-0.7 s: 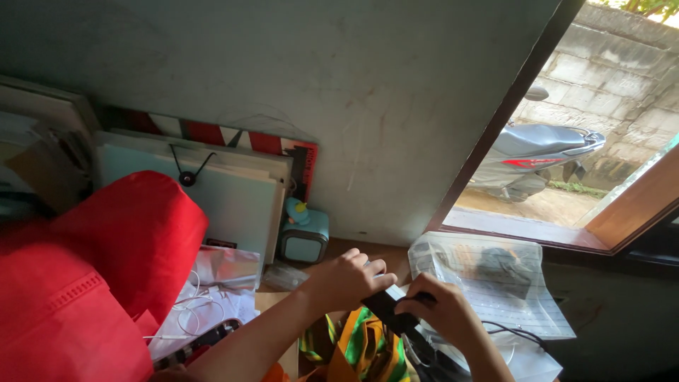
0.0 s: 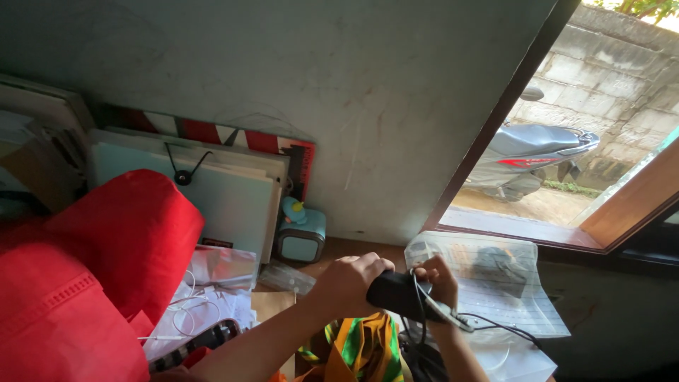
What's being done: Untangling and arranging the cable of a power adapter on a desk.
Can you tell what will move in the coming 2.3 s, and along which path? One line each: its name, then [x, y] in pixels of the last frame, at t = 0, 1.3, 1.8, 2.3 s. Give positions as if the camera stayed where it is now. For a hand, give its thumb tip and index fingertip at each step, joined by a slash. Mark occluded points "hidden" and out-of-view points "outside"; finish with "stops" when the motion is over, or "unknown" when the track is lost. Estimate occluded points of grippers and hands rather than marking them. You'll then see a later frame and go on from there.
black hooked adapter with cable: [399, 294] [361, 232] stops
left hand: [386, 302]/[390, 270] [347, 251]/[338, 222] [348, 253]/[341, 225] [342, 250]/[336, 223]
right hand: [409, 278]/[419, 272] [383, 288]/[387, 288] [379, 289]/[387, 291] [374, 292]/[382, 293]

